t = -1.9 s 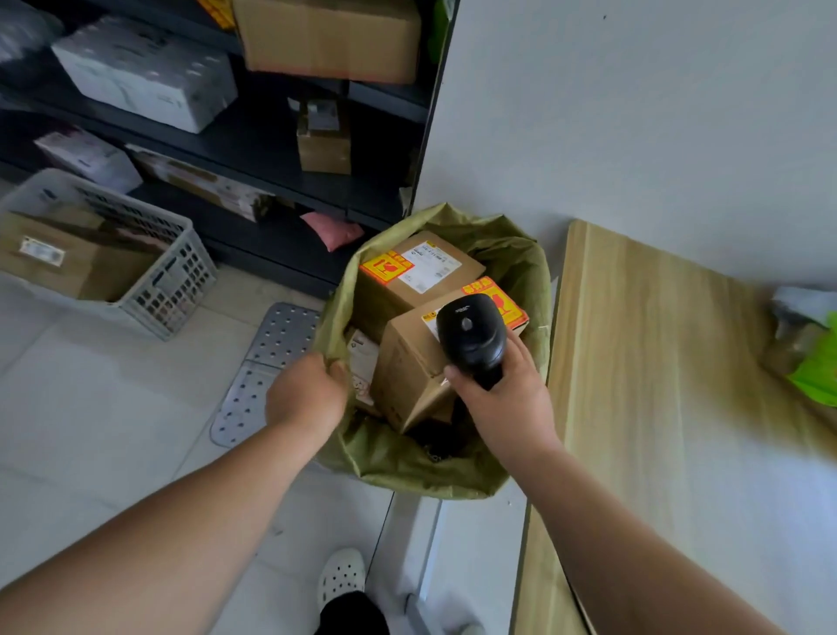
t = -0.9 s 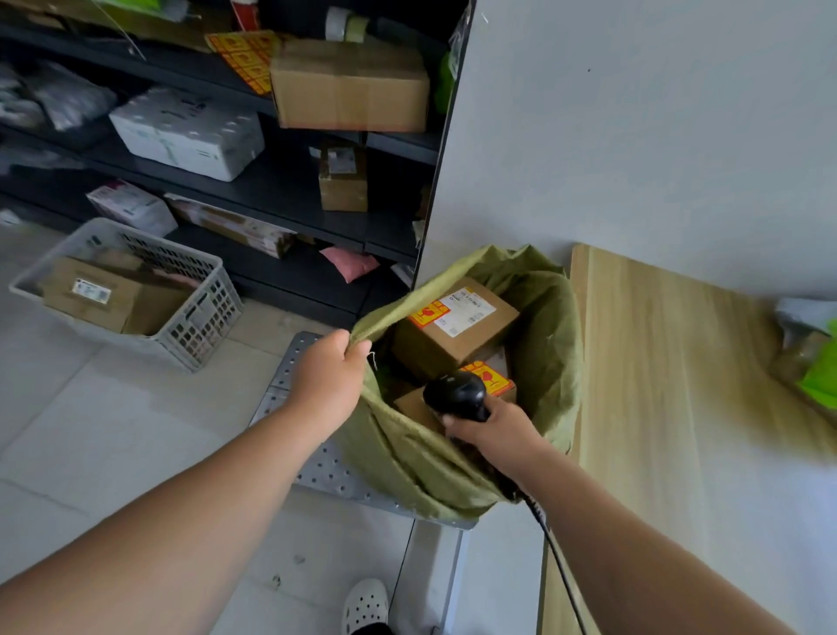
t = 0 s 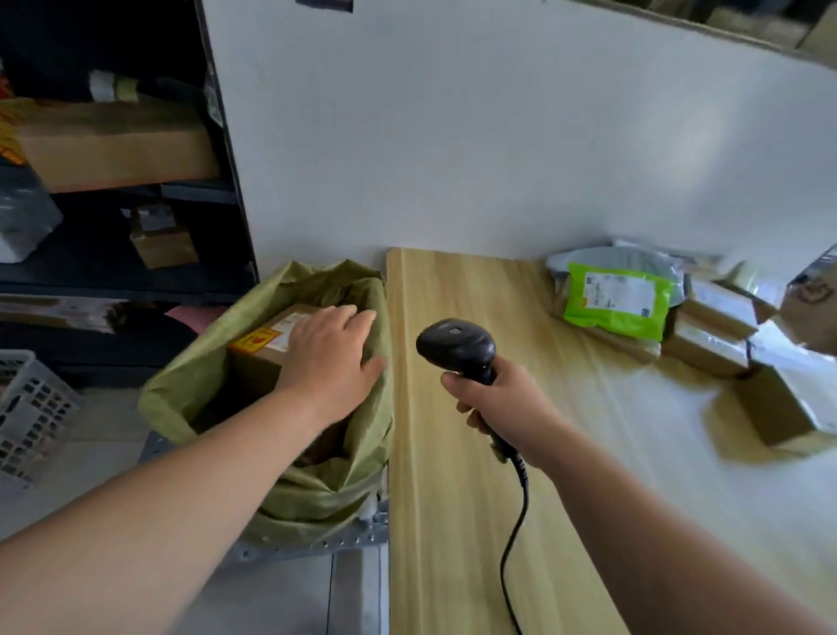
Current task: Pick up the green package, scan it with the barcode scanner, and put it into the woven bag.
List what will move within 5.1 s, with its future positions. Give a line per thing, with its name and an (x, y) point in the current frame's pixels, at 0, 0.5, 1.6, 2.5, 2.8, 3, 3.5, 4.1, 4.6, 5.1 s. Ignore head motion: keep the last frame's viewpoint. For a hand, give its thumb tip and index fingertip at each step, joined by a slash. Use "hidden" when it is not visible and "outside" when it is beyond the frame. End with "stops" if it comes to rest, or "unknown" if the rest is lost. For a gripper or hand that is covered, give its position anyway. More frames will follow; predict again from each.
black barcode scanner: (466, 356) (737, 367) (666, 262) (713, 335) (687, 364) (661, 380) (618, 408) (660, 381) (683, 363) (564, 348)
green plastic package: (617, 300) (617, 300) (593, 305) (579, 334) (531, 377) (512, 400) (460, 419) (481, 395) (469, 394) (332, 361)
white plastic package: (615, 264) (615, 264) (612, 267) (644, 327) (594, 382) stops
left hand: (386, 350)/(372, 303) (630, 356)/(597, 312) (619, 307)/(595, 321) (629, 328)/(625, 320) (571, 375)/(573, 364) (545, 394)/(544, 385) (487, 411)/(483, 403) (513, 390)/(501, 384) (496, 385)/(497, 383) (339, 339)/(315, 340)
right hand: (441, 375)/(450, 376) (716, 379)/(719, 384) (655, 275)/(661, 274) (697, 345)/(686, 344) (667, 381)/(659, 381) (640, 394)/(638, 393) (605, 419)/(600, 417) (633, 395)/(650, 414) (651, 378)/(666, 399) (533, 359)/(541, 378)

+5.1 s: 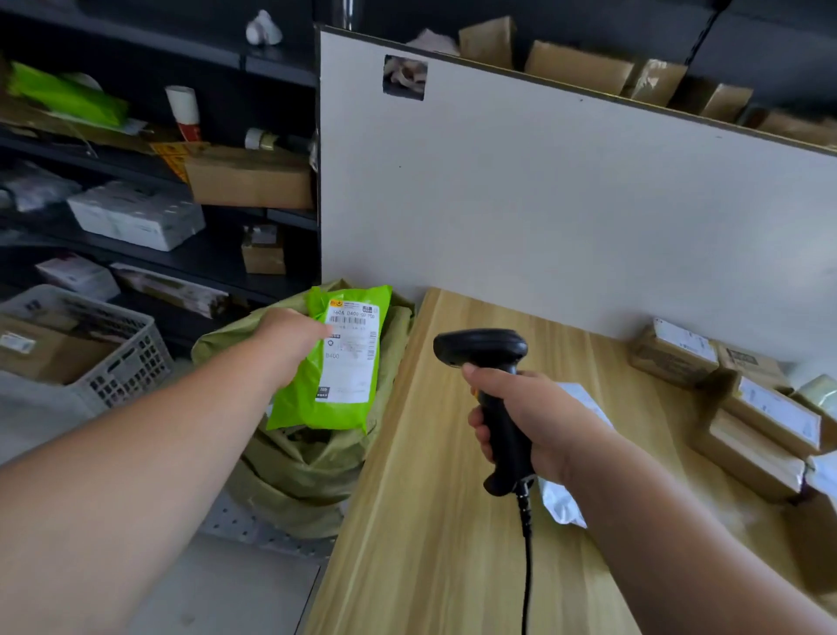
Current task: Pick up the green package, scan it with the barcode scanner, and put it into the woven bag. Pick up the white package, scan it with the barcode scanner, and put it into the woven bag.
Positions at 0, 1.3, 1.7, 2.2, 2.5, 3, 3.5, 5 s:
black barcode scanner: (490, 367) (549, 410) (667, 436) (659, 448) (670, 448) (681, 406) (637, 372) (432, 337)
white plastic package: (573, 452) (573, 452) (588, 461) (574, 466) (572, 466) (547, 419) (476, 405) (339, 379)
left hand: (335, 333)/(320, 332) (418, 397)/(420, 364) (564, 438)/(524, 432) (590, 412)/(537, 410) (577, 420)/(555, 415) (546, 381)/(536, 370) (471, 349)/(454, 337) (352, 376)/(350, 345)
right hand: (458, 368)/(469, 390) (522, 414)/(532, 432) (641, 440)/(642, 450) (641, 446)/(640, 454) (648, 446)/(646, 454) (654, 404)/(660, 422) (595, 372)/(623, 410) (410, 337)/(418, 358)

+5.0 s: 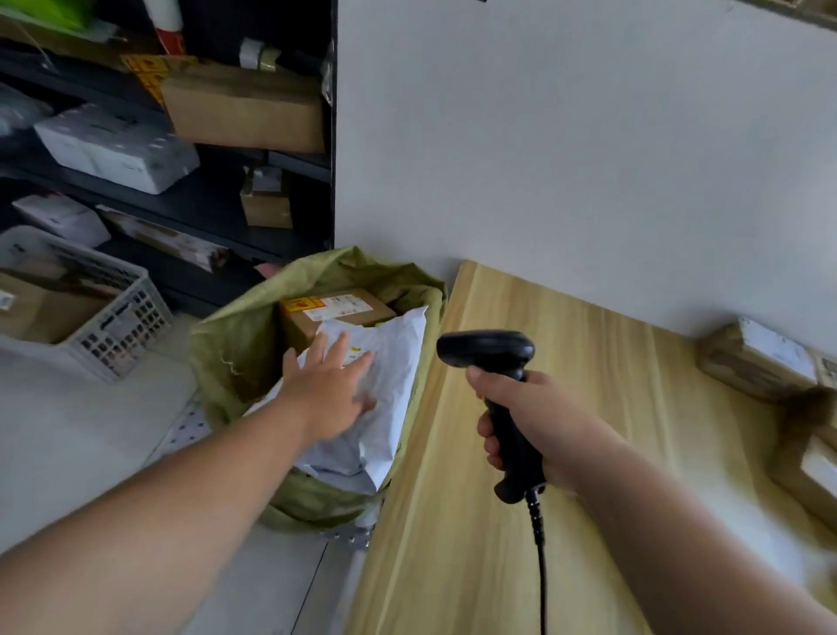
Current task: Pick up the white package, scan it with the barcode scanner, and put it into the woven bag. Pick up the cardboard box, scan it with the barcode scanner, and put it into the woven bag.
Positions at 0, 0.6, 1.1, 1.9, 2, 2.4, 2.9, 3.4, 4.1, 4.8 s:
black barcode scanner: (496, 369) (554, 404) (763, 506) outside outside outside outside (733, 454) (511, 391) (483, 388)
white plastic package: (360, 395) (346, 410) stops
flat cardboard box: hidden hidden (667, 542) (705, 540) (716, 534) (744, 504) (609, 374) (469, 334) (366, 310) (318, 333)
left hand: (375, 390)/(373, 346) (396, 388)/(399, 346) (622, 521)/(578, 483) (683, 448)/(608, 462) (670, 443)/(618, 467) (655, 473)/(655, 476) (561, 396)/(521, 346) (409, 358)/(378, 314) (299, 327)/(281, 287) (271, 356)/(250, 357)
right hand: (465, 369)/(472, 395) (524, 407)/(529, 427) (727, 509)/(736, 520) (833, 546)/(829, 555) outside outside outside (685, 463)/(700, 503) (463, 393)/(487, 438) (443, 391)/(458, 421)

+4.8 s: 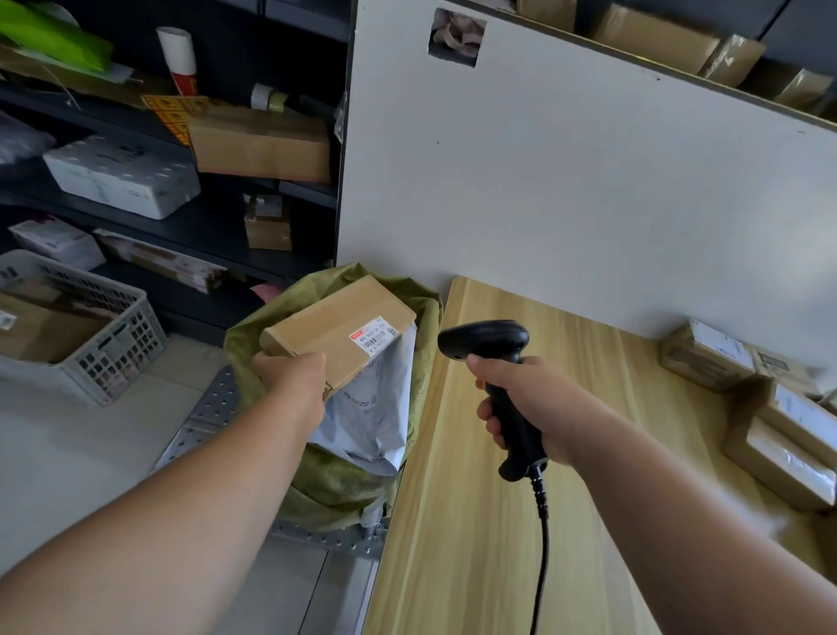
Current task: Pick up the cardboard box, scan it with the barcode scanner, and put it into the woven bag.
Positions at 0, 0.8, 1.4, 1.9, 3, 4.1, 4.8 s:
black barcode scanner: (493, 357) (673, 455) outside outside outside (616, 343) (571, 335)
flat cardboard box: (340, 334) (331, 370) stops
tall cardboard box with white label: outside outside outside outside (778, 502) (437, 353) (385, 325)
left hand: (306, 350)/(284, 354) (555, 425)/(520, 357) outside outside (801, 525)/(784, 525) (459, 401)/(410, 362) (399, 345)/(371, 338)
right hand: (464, 360)/(474, 386) (645, 457)/(643, 475) outside outside outside/(830, 509) (579, 344)/(593, 383) (539, 333)/(542, 363)

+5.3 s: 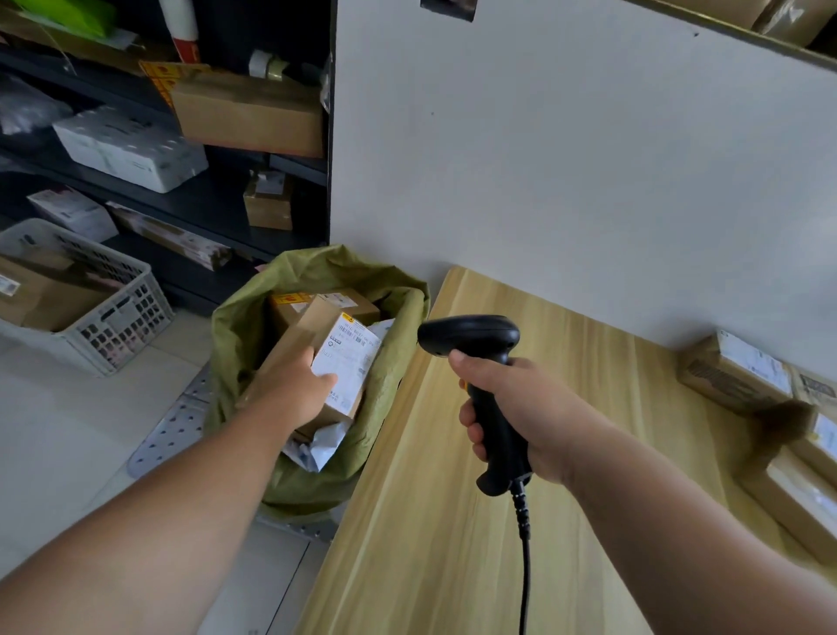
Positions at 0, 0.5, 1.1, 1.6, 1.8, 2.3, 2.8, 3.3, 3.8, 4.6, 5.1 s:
black barcode scanner: (480, 356) (555, 390) outside outside outside outside outside (703, 448) (655, 410) (607, 379) (572, 361)
tall cardboard box with white label: (333, 371) (358, 359) hidden hidden hidden hidden (357, 361) (357, 361) (357, 361) hidden hidden
small cardboard box with white label: (793, 498) (793, 498) (793, 498) (793, 498) (790, 498) (786, 507) (649, 441) (549, 466) (522, 404) (409, 367) (393, 360)
left hand: (333, 370)/(314, 351) (374, 367)/(329, 335) (800, 497)/(756, 420) outside/(815, 448) (811, 490)/(766, 447) (794, 539)/(804, 467) (697, 486)/(658, 466) (585, 424)/(552, 407) (570, 423)/(545, 395) (432, 375)/(418, 353) (412, 368)/(389, 346)
right hand: (445, 356)/(454, 383) (520, 388)/(526, 412) outside outside outside outside outside (663, 484)/(669, 469) (604, 436)/(619, 423) (560, 396)/(583, 429) (530, 375)/(533, 402)

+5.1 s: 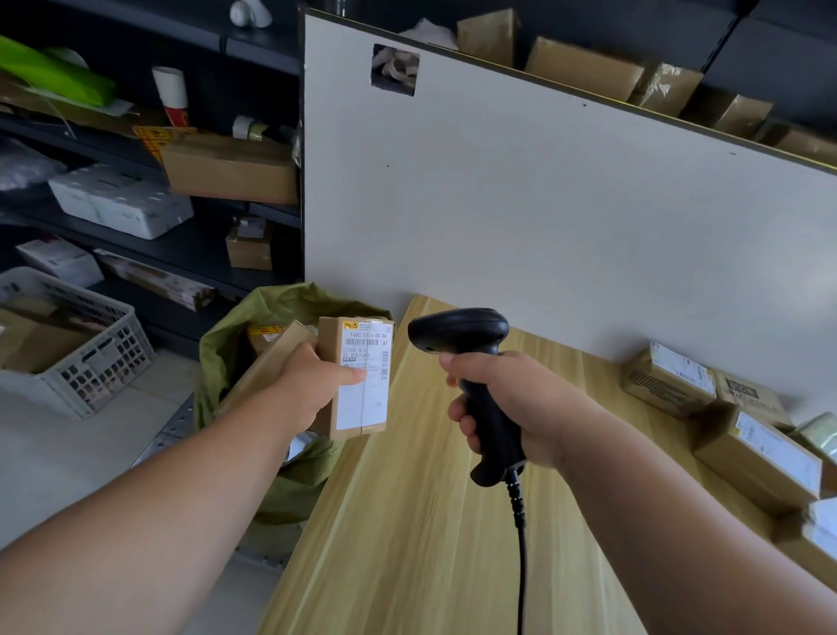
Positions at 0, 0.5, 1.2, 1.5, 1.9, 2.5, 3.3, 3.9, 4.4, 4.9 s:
black barcode scanner: (471, 350) (453, 345) (443, 374) (464, 384) (597, 433) outside outside (810, 531) (567, 402) (515, 396)
small cardboard box with white label: (354, 376) (343, 374) (324, 379) (328, 377) (311, 370) stops
taped cardboard box with white label: (811, 537) (811, 537) (811, 537) (811, 537) (811, 537) (811, 537) (818, 586) (659, 559) (440, 419) (389, 390)
left hand: (363, 374)/(345, 358) (346, 370)/(327, 351) (323, 366)/(324, 337) (332, 362)/(331, 334) (473, 404)/(464, 360) (831, 569)/(791, 509) outside/(786, 535) (715, 603)/(687, 573) (453, 471)/(446, 437) (401, 433)/(389, 407)
right hand: (438, 361)/(445, 385) (418, 357)/(429, 380) (413, 384)/(421, 395) (434, 393)/(442, 406) (563, 440)/(565, 446) outside outside (769, 542)/(770, 537) (531, 408)/(540, 414) (478, 402)/(495, 436)

